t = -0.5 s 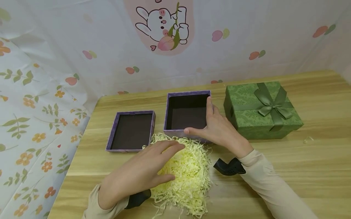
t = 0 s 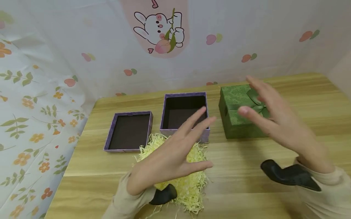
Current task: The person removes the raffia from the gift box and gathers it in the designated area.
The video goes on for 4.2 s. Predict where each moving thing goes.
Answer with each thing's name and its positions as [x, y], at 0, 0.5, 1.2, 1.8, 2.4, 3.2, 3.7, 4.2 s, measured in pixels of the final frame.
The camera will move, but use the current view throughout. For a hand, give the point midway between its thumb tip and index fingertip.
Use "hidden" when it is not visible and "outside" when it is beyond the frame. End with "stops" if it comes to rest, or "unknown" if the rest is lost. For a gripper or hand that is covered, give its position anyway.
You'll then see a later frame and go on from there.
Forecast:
green gift box lid with ribbon bow: [244, 105] [244, 105] [255, 106] [256, 103] [257, 101] [263, 81] [288, 67] [264, 79]
left hand: [217, 142] [248, 104] [236, 110] [237, 109] [237, 106] [231, 94] [231, 82] [212, 78]
right hand: [244, 93] [285, 94] [275, 98] [275, 95] [274, 94] [298, 79] [315, 73] unknown

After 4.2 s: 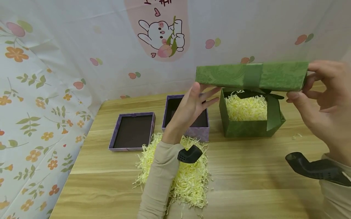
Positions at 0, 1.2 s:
green gift box lid with ribbon bow: [252, 77] [245, 77]
left hand: [209, 78] [221, 83]

